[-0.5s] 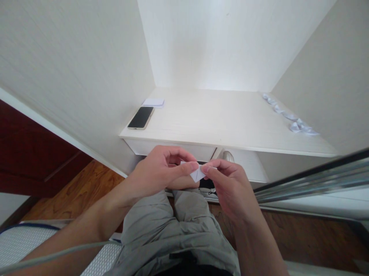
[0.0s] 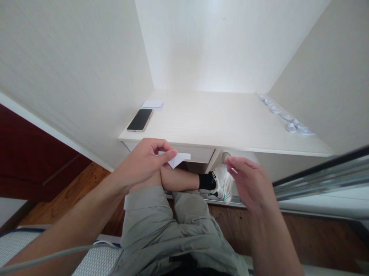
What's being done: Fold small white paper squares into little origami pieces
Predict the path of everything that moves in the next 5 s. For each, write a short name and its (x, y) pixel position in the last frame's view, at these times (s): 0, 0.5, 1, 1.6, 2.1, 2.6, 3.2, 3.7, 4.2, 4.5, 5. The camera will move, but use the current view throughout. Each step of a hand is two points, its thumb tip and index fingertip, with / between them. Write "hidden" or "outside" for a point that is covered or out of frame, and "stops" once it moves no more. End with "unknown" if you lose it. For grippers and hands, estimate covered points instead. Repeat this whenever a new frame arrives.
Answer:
small folded white paper: (176, 159) (192, 173) (192, 180) (192, 178) (185, 171) (187, 170) (181, 174) (184, 174) (188, 169) (189, 168) (190, 175)
left hand: (185, 155)/(177, 162) (196, 172)/(192, 167) (197, 185)/(188, 180) (192, 172)/(184, 179) (187, 171)/(188, 176) (189, 171)/(187, 172) (185, 173)/(182, 170) (183, 176)/(188, 168) (186, 173)/(191, 164) (187, 173)/(193, 164) (189, 179)/(197, 171)
right hand: (224, 159)/(226, 163) (188, 175)/(189, 177) (190, 185)/(188, 183) (199, 178)/(191, 177) (190, 174)/(185, 166) (191, 176)/(183, 167) (186, 172)/(181, 170) (186, 171)/(184, 165) (191, 168)/(188, 162) (192, 167)/(188, 161) (190, 173)/(195, 169)

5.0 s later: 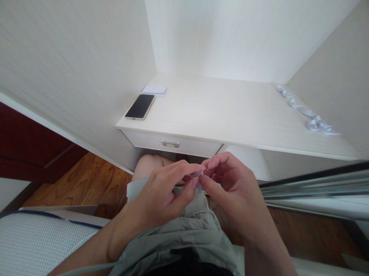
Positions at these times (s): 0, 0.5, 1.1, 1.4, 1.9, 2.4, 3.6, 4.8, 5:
small folded white paper: (197, 176) (199, 191) (196, 189) (197, 188) (191, 178) (193, 172) (194, 181) (200, 185) (201, 186)
left hand: (196, 180)/(206, 172) (201, 187)/(199, 188) (195, 170)/(195, 182) (195, 170)/(196, 183) (186, 161)/(188, 172) (186, 158)/(189, 170) (188, 163)/(188, 173) (197, 165)/(196, 177) (198, 165)/(196, 178)
right hand: (197, 174)/(204, 169) (191, 197)/(204, 183) (202, 205)/(200, 188) (202, 205)/(200, 184) (198, 199)/(202, 171) (206, 185)/(208, 170) (207, 192)/(203, 186) (209, 201)/(205, 184) (210, 201)/(205, 186)

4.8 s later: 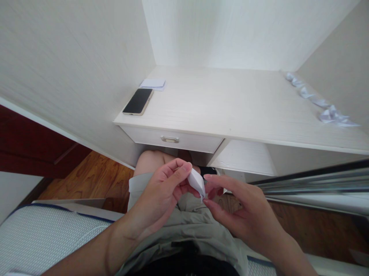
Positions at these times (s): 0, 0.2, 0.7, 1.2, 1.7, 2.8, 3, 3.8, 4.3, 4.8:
small folded white paper: (197, 182) (198, 183) (201, 183) (201, 183) (204, 190) (205, 206) (203, 201) (201, 179) (200, 183) (196, 187)
left hand: (193, 161)/(193, 174) (195, 161)/(193, 175) (197, 162)/(196, 176) (194, 161)/(195, 175) (197, 166)/(197, 181) (199, 195)/(198, 198) (200, 190)/(197, 196) (197, 176)/(191, 173) (193, 181)/(193, 179) (191, 183)/(197, 181)
right hand: (208, 198)/(202, 181) (208, 199)/(202, 183) (210, 197)/(213, 201) (215, 202)/(209, 200) (209, 216)/(214, 211) (215, 200)/(215, 197) (210, 194)/(213, 192) (206, 179)/(204, 178) (203, 184)/(199, 184) (198, 188)/(194, 192)

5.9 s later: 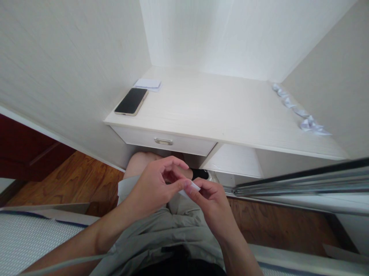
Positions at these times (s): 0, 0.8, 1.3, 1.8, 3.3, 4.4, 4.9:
small folded white paper: (190, 189) (187, 189) (185, 185) (190, 180) hidden (195, 90) (197, 91)
left hand: (190, 181)/(189, 171) (185, 184)/(185, 178) (193, 187)/(188, 176) (191, 181)/(190, 164) unknown
right hand: (184, 184)/(184, 196) (190, 179)/(188, 188) (189, 180)/(189, 191) (195, 175)/(194, 185) unknown

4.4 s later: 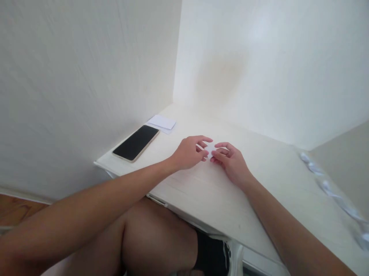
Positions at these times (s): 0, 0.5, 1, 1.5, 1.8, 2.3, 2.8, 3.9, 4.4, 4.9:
small folded white paper: (210, 150) (212, 155) (212, 155) (212, 155) (213, 154) (214, 155) (214, 154) (213, 155) stops
left hand: (208, 153)/(213, 143) (211, 162)/(216, 155) (212, 162)/(212, 153) (212, 164)/(212, 156) (212, 163)/(214, 157) (209, 159)/(213, 156) (209, 159)/(211, 157) (210, 155)/(209, 152) (210, 156)/(214, 157) (212, 158)/(212, 156)
right hand: (212, 151)/(218, 148) (214, 155)/(216, 157) (212, 162)/(213, 155) (213, 161)/(213, 153) (216, 158)/(214, 158) (219, 156)/(218, 161) (217, 158)/(219, 159) (215, 157)/(217, 154) (216, 156)/(214, 158) (215, 156)/(218, 156)

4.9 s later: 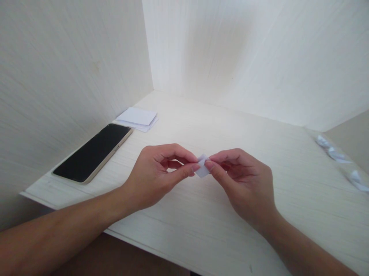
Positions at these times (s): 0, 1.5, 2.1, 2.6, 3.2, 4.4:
small folded white paper: (202, 166) (202, 168) (201, 169) (201, 168) (200, 173) (198, 172)
left hand: (200, 166)/(199, 164) (202, 170)/(193, 161) (203, 167)/(198, 157) (201, 166)/(198, 155) (203, 175)/(198, 162) (196, 170)/(193, 158)
right hand: (205, 162)/(209, 162) (204, 163)/(208, 164) (203, 163)/(209, 162) (202, 162)/(210, 161) (196, 165)/(206, 165) (202, 168)/(208, 162)

